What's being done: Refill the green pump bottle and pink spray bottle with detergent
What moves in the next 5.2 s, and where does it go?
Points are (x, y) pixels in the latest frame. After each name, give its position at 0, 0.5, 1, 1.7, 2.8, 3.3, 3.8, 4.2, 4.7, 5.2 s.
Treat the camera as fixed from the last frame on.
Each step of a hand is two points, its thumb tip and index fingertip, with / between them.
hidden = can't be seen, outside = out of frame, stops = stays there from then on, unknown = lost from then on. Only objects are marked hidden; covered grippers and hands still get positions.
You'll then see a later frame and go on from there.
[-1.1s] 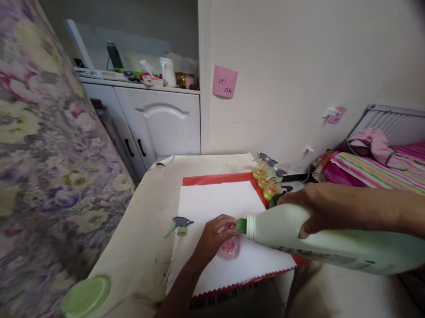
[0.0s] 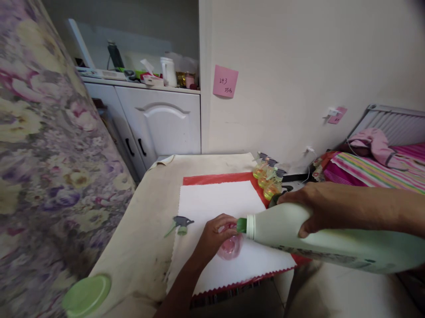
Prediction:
pale green detergent jug: (327, 238) (326, 237) (326, 237) (326, 237) (322, 265) (313, 248) (238, 187) (229, 188) stops
right hand: (311, 238)/(287, 217) (309, 236)/(287, 218) (310, 237)/(288, 218) (308, 234)/(285, 217) (310, 254)/(284, 223) (308, 234)/(292, 203) (250, 188)/(254, 172) (238, 191)/(241, 179) (268, 198)/(263, 192) (254, 196)/(250, 192)

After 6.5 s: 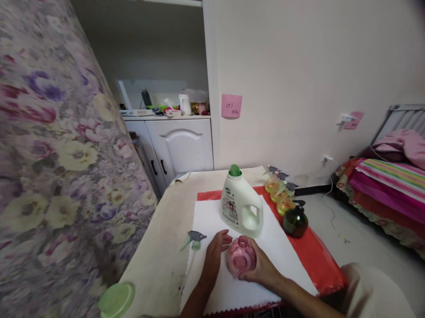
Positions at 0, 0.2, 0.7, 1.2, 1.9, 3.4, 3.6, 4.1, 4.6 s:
pink spray bottle: (241, 257) (245, 256) (249, 254) (249, 254) (249, 254) (249, 254) (249, 254) (251, 258) (257, 257)
left hand: (220, 235)/(229, 233) (221, 239)/(228, 238) (227, 242)/(229, 240) (228, 241)/(229, 240) (232, 239)/(232, 238) (231, 244)/(233, 241) stops
right hand: (242, 279)/(241, 239) (245, 281)/(243, 238) (322, 259)/(317, 252) (333, 253)/(326, 249) (332, 251)/(326, 247) (331, 265)/(320, 257) (301, 268)/(288, 247) (256, 282)/(246, 239) (256, 274)/(249, 241)

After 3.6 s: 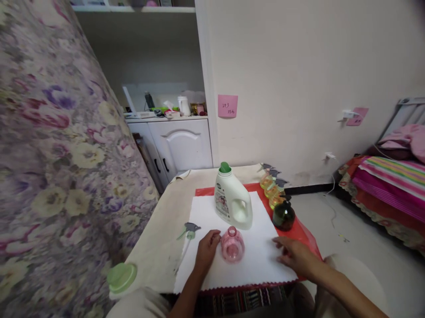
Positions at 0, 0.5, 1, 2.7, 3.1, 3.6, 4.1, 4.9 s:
pink spray bottle: (232, 246) (233, 248) (238, 247) (248, 246) (248, 244) (251, 246) (255, 249) (253, 253)
grey and green spray head: (191, 230) (191, 230) (191, 230) (222, 202) (233, 214) (236, 226) stops
left hand: (219, 236)/(222, 234) (219, 238)/(221, 236) (219, 238)/(221, 236) (234, 211)/(224, 201) (245, 225)/(237, 216) (247, 234)/(242, 226) (245, 236)/(240, 225) (246, 236)/(242, 228)
right hand: (281, 259)/(273, 241) (239, 270)/(234, 233) (238, 263)/(236, 234) (246, 264)/(243, 232) (246, 264)/(243, 230) (246, 261)/(243, 229) (245, 263)/(246, 231) (243, 267)/(244, 234)

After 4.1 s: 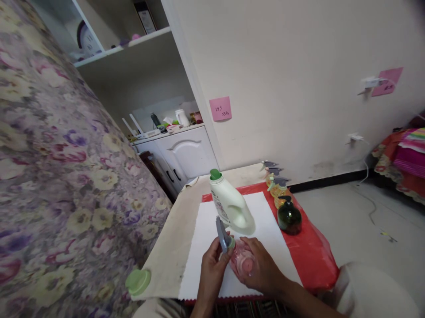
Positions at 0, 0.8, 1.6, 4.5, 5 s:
grey and green spray head: (224, 237) (224, 238) (225, 239) (236, 238) (235, 242)
right hand: (240, 273)/(240, 239) (240, 277)/(240, 243) (238, 274)/(238, 243) (241, 277)/(236, 246) (240, 277)/(236, 247)

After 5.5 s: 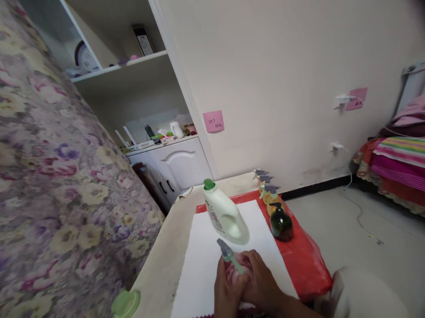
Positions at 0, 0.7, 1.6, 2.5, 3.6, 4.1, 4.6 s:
pale green detergent jug: (225, 215) (225, 215) (225, 215) (225, 215) hidden (220, 230) (220, 231)
pink spray bottle: (238, 276) (249, 284) (292, 248) (290, 252) stops
grey and green spray head: (228, 253) (236, 255) (289, 226) (288, 230) stops
left hand: (245, 273)/(232, 252) (250, 286)/(242, 259) (233, 274)/(234, 265) (222, 268)/(224, 261) (215, 265)/(213, 253) (215, 266)/(217, 256) (213, 263)/(214, 257)
right hand: (240, 282)/(240, 261) outside/(239, 252) (288, 257)/(298, 231) (243, 238)/(248, 223) unknown

